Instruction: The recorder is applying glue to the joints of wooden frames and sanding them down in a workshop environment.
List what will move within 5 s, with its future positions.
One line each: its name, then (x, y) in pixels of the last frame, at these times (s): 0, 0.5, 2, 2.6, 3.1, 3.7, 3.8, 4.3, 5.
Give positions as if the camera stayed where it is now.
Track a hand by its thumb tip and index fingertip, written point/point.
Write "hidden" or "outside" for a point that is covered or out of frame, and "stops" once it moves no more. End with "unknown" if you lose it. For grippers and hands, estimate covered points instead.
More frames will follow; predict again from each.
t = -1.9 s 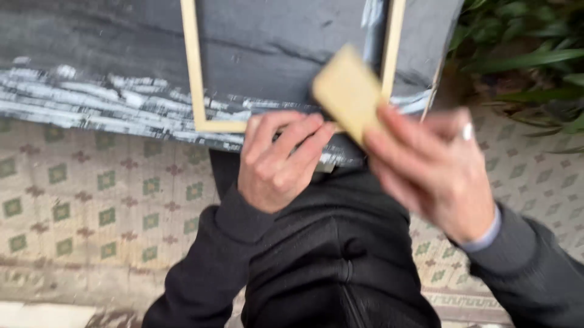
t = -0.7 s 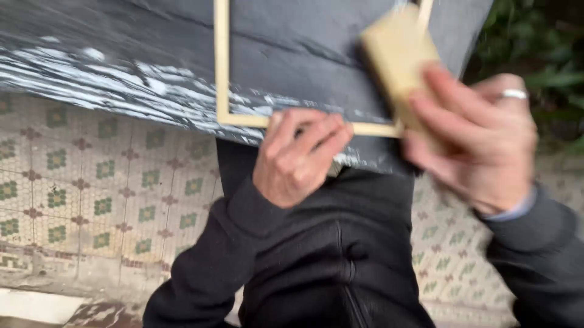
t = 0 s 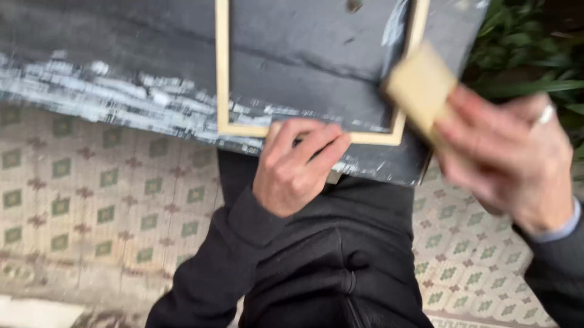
wooden sanding block: (438, 109) (423, 124) (395, 139) (433, 119) (440, 110) (388, 122) (402, 140) (395, 133) (388, 118)
light rectangular wooden frame: (318, 47) (320, 43) (314, 28) (321, 33) (323, 31) (319, 26) (318, 23) (315, 26) (314, 26)
right hand: (429, 160)/(433, 123) (412, 169)/(421, 131) (420, 180)/(415, 144) (421, 170)/(427, 133) (426, 162)/(434, 126) (392, 175)/(396, 142) (414, 179)/(416, 147) (408, 181)/(410, 142) (394, 173)/(393, 137)

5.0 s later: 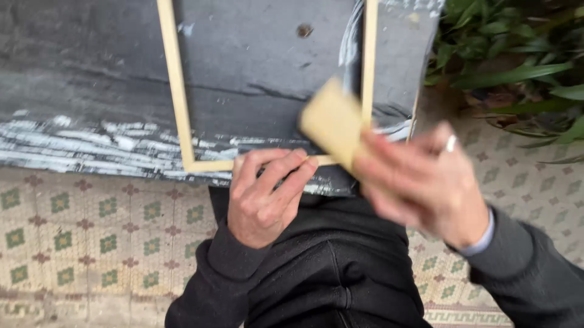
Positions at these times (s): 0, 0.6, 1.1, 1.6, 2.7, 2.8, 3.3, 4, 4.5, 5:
wooden sanding block: (354, 141) (369, 179) (430, 188) (477, 195) (397, 142) (378, 127) (376, 108) (381, 129) (386, 132) (378, 133)
light rectangular wooden frame: (271, 62) (273, 63) (269, 62) (263, 57) (239, 54) (233, 52) (224, 71) (230, 72) (232, 72) (225, 70)
left hand: (299, 176)/(310, 161) (303, 173)/(299, 171) (336, 194)/(344, 175) (363, 225)/(365, 200) (292, 164)/(301, 144) (296, 164)/(302, 148) (299, 160)/(303, 148) (299, 166)/(303, 159) stops
right hand: (366, 193)/(359, 161) (394, 222)/(392, 189) unknown

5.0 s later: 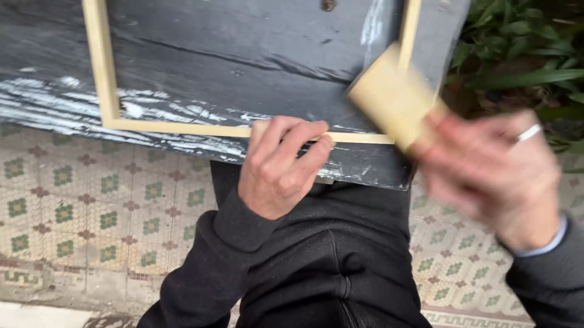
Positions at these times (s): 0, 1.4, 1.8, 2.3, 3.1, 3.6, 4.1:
wooden sanding block: (409, 114) (383, 99) (394, 139) (378, 134) (384, 138) (372, 136) (363, 122)
right hand: (409, 176)/(406, 142) (418, 166)/(413, 139) (417, 183)/(413, 156) (408, 187)/(404, 150) (407, 186)/(403, 154) (406, 184)/(405, 150) (394, 179)/(397, 148)

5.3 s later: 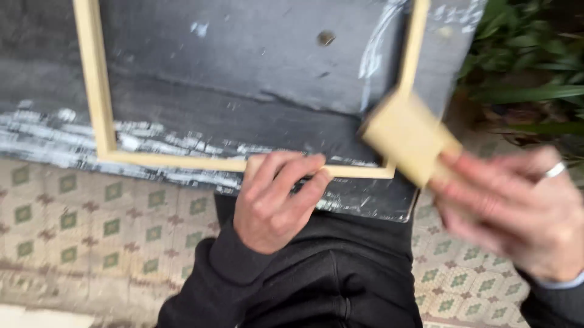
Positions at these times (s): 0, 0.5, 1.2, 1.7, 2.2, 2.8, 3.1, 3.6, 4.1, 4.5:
wooden sanding block: (422, 153) (467, 181) (518, 212) (535, 205) (376, 151) (354, 147) (360, 168) (363, 167) (360, 162) (403, 142)
light rectangular wooden frame: (251, 66) (249, 54) (254, 64) (319, 65) (289, 82) (288, 88) (286, 86) (289, 90) (287, 89) (292, 98)
left hand: (318, 180)/(323, 171) (335, 199)/(339, 182) (387, 183)/(379, 139) (332, 211)/(353, 187) (313, 191)/(319, 182) (308, 193)/(322, 179) (312, 192)/(321, 182) (313, 195)/(323, 186) stops

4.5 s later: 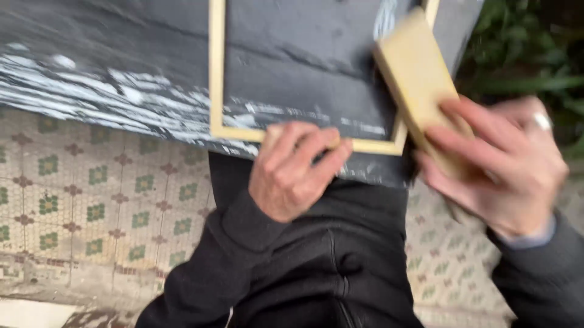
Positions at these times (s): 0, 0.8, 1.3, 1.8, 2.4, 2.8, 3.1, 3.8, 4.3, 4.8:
wooden sanding block: (425, 93) (409, 89) (421, 96) (422, 99) (386, 102) (413, 118) (423, 95) (411, 138) (393, 141) (390, 153)
light rectangular wooden frame: (318, 44) (315, 43) (315, 40) (317, 42) (315, 42) (313, 40) (311, 39) (315, 38) (308, 38) (308, 33)
left hand: (334, 153)/(346, 139) (329, 157)/(343, 139) (330, 155)/(343, 139) (333, 154)/(344, 139) (330, 158)/(343, 140) (330, 156)/(344, 139) (330, 153)/(342, 139) (329, 157)/(343, 141) (329, 154)/(340, 141) (334, 159)/(334, 151)
right hand: (421, 167)/(425, 136) (408, 156)/(419, 125) (423, 168)/(426, 144) (424, 169)/(425, 142) (404, 173)/(412, 141) (400, 182)/(410, 149) (413, 169)/(421, 140) (416, 184)/(419, 160) (421, 186)/(419, 158) (434, 193)/(424, 164)

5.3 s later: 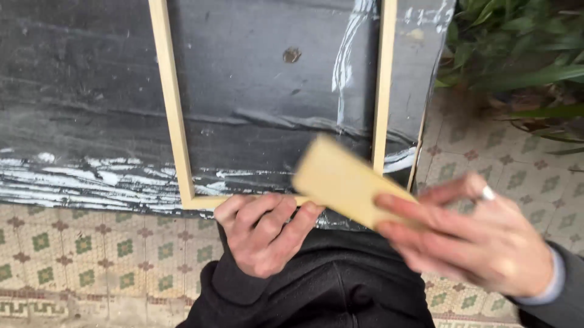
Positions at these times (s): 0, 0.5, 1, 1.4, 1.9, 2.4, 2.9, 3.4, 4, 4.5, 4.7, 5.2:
wooden sanding block: (360, 190) (355, 179) (358, 181) (395, 161) (388, 170) (361, 176) (353, 182) (347, 163) (364, 198) (355, 192) (347, 182) hidden
right hand: (419, 233)/(402, 203) (411, 236)/(400, 204) (408, 236)/(400, 207) (424, 227)/(413, 203) (412, 234)/(406, 210) (379, 225)/(374, 201) (377, 231)/(379, 202) (384, 221)/(382, 198) (397, 244)/(389, 222) (394, 244)/(391, 218) (392, 234)/(389, 205) unknown

